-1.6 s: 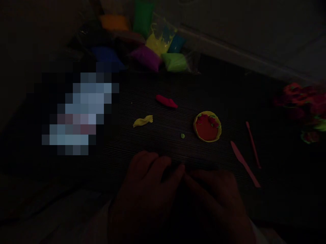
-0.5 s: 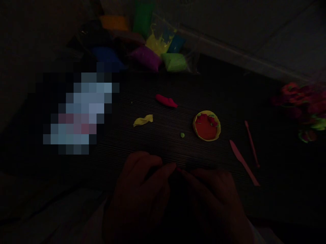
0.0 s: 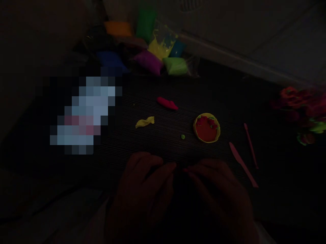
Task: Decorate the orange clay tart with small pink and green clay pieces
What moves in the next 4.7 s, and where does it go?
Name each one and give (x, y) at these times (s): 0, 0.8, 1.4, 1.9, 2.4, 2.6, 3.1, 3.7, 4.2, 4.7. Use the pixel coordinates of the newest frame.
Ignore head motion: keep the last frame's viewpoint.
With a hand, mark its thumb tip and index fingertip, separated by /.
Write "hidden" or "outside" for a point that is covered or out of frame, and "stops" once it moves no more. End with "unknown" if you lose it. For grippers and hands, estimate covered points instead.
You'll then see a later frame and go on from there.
small pink clay piece: (185, 170) (209, 202) (210, 205) (207, 202) (206, 201) (211, 201) (208, 193) (206, 185) (216, 193) (215, 233)
left hand: (166, 174)/(176, 165) (211, 209)/(216, 204) (210, 212)/(215, 211) (207, 205)/(216, 211) (207, 202)/(212, 213) (209, 202)/(212, 205) (215, 200)/(216, 200) (207, 185)/(213, 177) (190, 167)/(216, 179) (177, 160)/(215, 177)
right hand: (195, 177)/(189, 171) (214, 202)/(207, 200) (213, 209)/(208, 203) (211, 208)/(205, 200) (208, 208)/(207, 202) (207, 205)/(207, 200) (206, 203)/(204, 197) (214, 197)/(207, 179) (218, 195)/(224, 198) (213, 226)/(227, 236)

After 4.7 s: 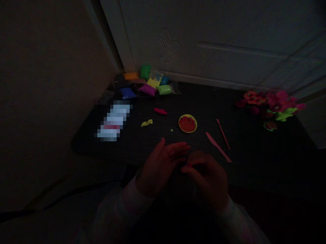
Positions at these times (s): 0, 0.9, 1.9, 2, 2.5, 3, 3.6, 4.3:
small pink clay piece: (183, 169) (182, 161) hidden hidden hidden (164, 162) (179, 150) (181, 149)
left hand: (164, 138)/(185, 144) (158, 136)/(178, 141) (143, 127)/(167, 120) (143, 127)/(167, 119) (141, 126)/(165, 119) (144, 129)/(168, 121) (138, 129)/(152, 123) (138, 128)/(154, 124)
right hand: (183, 167)/(188, 168) (191, 163)/(181, 163) (165, 195)/(160, 166) (164, 191)/(160, 166) (165, 194)/(160, 167) (166, 180)/(163, 162) (181, 162)/(178, 151) (182, 167)/(179, 152)

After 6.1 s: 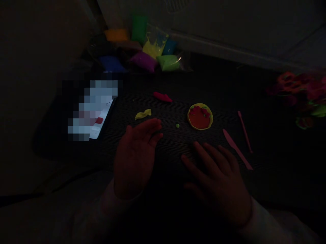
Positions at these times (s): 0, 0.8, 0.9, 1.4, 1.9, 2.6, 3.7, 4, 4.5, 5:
small pink clay piece: hidden (190, 158) (190, 158) hidden hidden hidden (202, 154) (198, 154) (195, 154) (195, 154)
left hand: (129, 124)/(154, 122) (135, 125)/(154, 121) (135, 125)/(154, 122) (134, 125)/(155, 122) (134, 125)/(154, 123) (134, 126)/(154, 123) (165, 139)/(172, 134) (167, 140)/(174, 137) stops
right hand: (184, 183)/(181, 159) (198, 164)/(193, 154) (198, 169)/(194, 155) (188, 178)/(187, 159) (188, 179)/(187, 159) (180, 183)/(185, 160) (208, 161)/(202, 152) (203, 162)/(202, 152) (200, 159)/(198, 153) (198, 159)/(198, 153)

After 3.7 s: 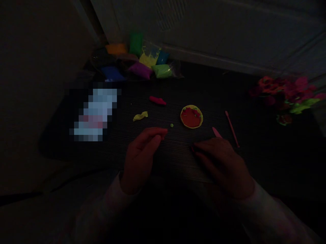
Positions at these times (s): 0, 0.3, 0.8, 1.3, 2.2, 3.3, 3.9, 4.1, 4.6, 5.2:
left hand: (159, 136)/(165, 131) (161, 137)/(167, 133) (160, 137)/(166, 133) (160, 138)/(167, 133) (160, 137)/(167, 133) (160, 138)/(167, 133) (159, 139)/(169, 134) (183, 158)/(194, 149) (189, 160)/(196, 149) (191, 162)/(194, 150)
right hand: (199, 156)/(194, 147) (195, 157)/(194, 148) (192, 155)/(191, 149) (190, 154)/(191, 149) (192, 170)/(187, 152) (201, 158)/(192, 149) (201, 162)/(195, 149) (200, 165)/(194, 151) (202, 166)/(195, 153) (206, 163)/(204, 151)

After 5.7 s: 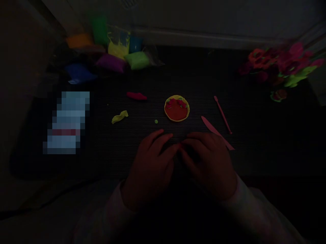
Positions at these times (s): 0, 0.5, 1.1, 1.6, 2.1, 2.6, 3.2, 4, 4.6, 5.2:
left hand: (170, 155)/(180, 145) (172, 156)/(180, 145) (178, 148)/(181, 144) (175, 152)/(181, 146) (177, 158)/(182, 148) (177, 157)/(181, 148) (177, 157)/(180, 149) (173, 154)/(178, 146) (175, 158)/(181, 149) (175, 159)/(181, 149)
right hand: (183, 149)/(182, 144) (184, 150)/(184, 146) (186, 150)/(185, 144) (192, 159)/(186, 147) (193, 160)/(186, 148) (193, 161)/(186, 150) (191, 155)/(186, 145) (187, 152)/(185, 146) (191, 160)/(184, 148) (189, 159)/(183, 147)

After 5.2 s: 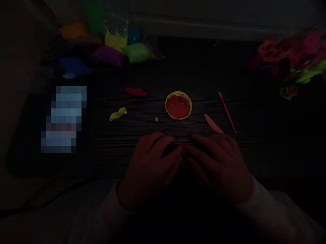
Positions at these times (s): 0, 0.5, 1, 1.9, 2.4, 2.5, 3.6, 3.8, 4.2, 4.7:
left hand: (176, 159)/(182, 148) (177, 160)/(182, 148) (176, 161)/(182, 149) (181, 153)/(182, 146) (180, 157)/(187, 146) (181, 159)/(187, 148) (180, 162)/(185, 150) (179, 164)/(184, 151) (179, 165)/(183, 153) (177, 166)/(181, 155)
right hand: (190, 159)/(185, 146) (192, 163)/(185, 152) (191, 162)/(185, 151) (192, 152)/(188, 146) (195, 152)/(190, 143) (195, 155)/(189, 144) (193, 160)/(187, 148) (193, 160)/(187, 149) (190, 163)/(183, 151) (187, 165)/(182, 152)

